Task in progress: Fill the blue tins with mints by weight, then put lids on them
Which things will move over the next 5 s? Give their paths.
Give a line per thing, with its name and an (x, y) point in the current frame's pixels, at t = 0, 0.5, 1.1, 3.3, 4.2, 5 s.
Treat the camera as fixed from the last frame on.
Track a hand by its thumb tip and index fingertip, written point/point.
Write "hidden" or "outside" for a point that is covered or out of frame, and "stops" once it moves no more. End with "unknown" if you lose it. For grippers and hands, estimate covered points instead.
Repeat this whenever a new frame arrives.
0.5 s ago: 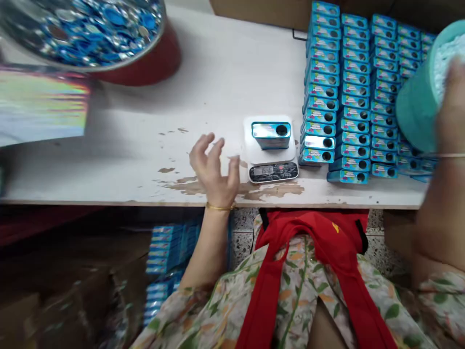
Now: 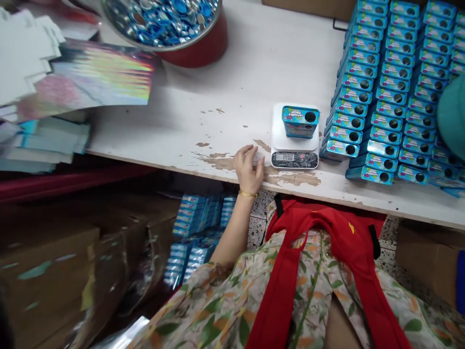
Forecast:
handful of white mints: hidden (414, 73) hidden hidden (354, 106) (325, 132)

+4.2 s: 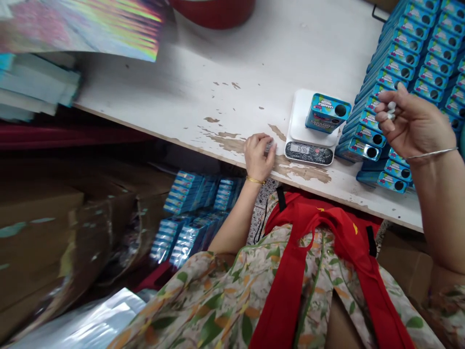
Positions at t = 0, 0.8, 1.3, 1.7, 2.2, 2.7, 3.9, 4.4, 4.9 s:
blue mint tin: (328, 113) (328, 113) (329, 116) (350, 170) (351, 166) (360, 169) (356, 167) stops
white digital scale: (312, 131) (312, 131) (312, 131) (312, 131) (312, 131) (312, 131) outside (112, 3) (171, 41)
handful of white mints: (392, 111) (358, 133) hidden hidden hidden hidden hidden hidden hidden
left hand: (276, 143)/(274, 141) (284, 144)/(276, 129) (331, 129)/(331, 106) (347, 177)/(351, 158) (346, 171)/(349, 153) (348, 180)/(349, 159) outside unknown
right hand: (384, 94)/(382, 96) (347, 117)/(346, 122) (334, 198)/(331, 204) (340, 208)/(331, 207) outside (406, 216)/(399, 202) (326, 209)/(320, 202) (339, 214)/(335, 208) (386, 224)/(381, 225)

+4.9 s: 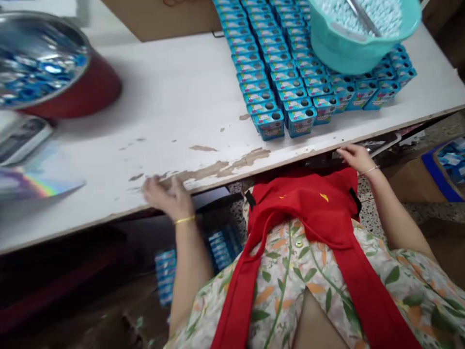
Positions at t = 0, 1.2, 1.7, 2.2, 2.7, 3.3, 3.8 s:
teal basin of mints: (360, 29) (360, 29) (360, 29) (360, 29) (360, 29) (355, 3) outside
left hand: (177, 183)/(155, 179) (185, 183)/(173, 182) (187, 175)/(173, 174) unknown
right hand: (336, 152)/(337, 156) (331, 148)/(334, 135) (319, 160)/(323, 142) (324, 163)/(329, 142) (423, 62)/(410, 66) outside outside

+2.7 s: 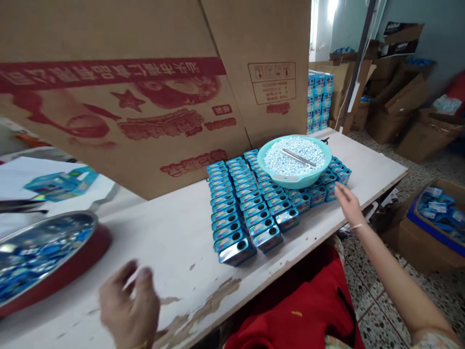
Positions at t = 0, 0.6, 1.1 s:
teal basin of mints: (294, 161) (287, 165) (312, 143)
left hand: (151, 270)/(137, 250) (265, 142)/(258, 154) (295, 112)/(285, 127)
right hand: (333, 189)/(332, 184) (316, 140)/(314, 145) (348, 118)/(339, 131)

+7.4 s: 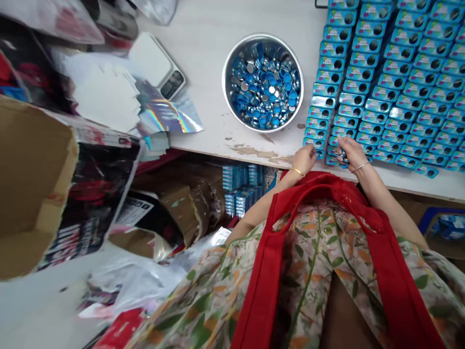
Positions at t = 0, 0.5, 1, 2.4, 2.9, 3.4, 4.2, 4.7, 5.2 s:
handful of blue lids: (341, 155) (336, 161) (332, 157) hidden (348, 146) (343, 143) (348, 131) (347, 131) (343, 131)
left hand: (315, 155)/(315, 154) (316, 151)/(311, 152) (314, 143)/(316, 141) (319, 130)/(317, 130) (317, 134)/(313, 133) (338, 134)/(335, 131) (318, 127)/(309, 127) (343, 127)/(339, 128) (330, 127)/(334, 125)
right hand: (335, 134)/(341, 143) (329, 139)/(332, 155) (321, 138)/(324, 153) unknown

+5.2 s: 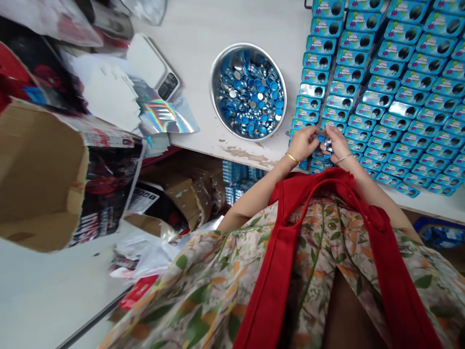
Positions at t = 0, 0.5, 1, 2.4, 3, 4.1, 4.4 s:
handful of blue lids: (326, 145) (333, 148) (330, 145) (336, 139) (334, 139) (338, 132) (340, 130)
left hand: (316, 139)/(320, 137) (305, 125)/(307, 124) (313, 127)/(311, 126) (312, 105)/(312, 104) (331, 126)/(331, 121) (323, 100)/(327, 98) (319, 83)/(313, 80)
right hand: (324, 119)/(326, 131) (330, 127)/(327, 136) (323, 131)/(327, 131) (337, 111)/(330, 122) (352, 100)/(324, 122) unknown

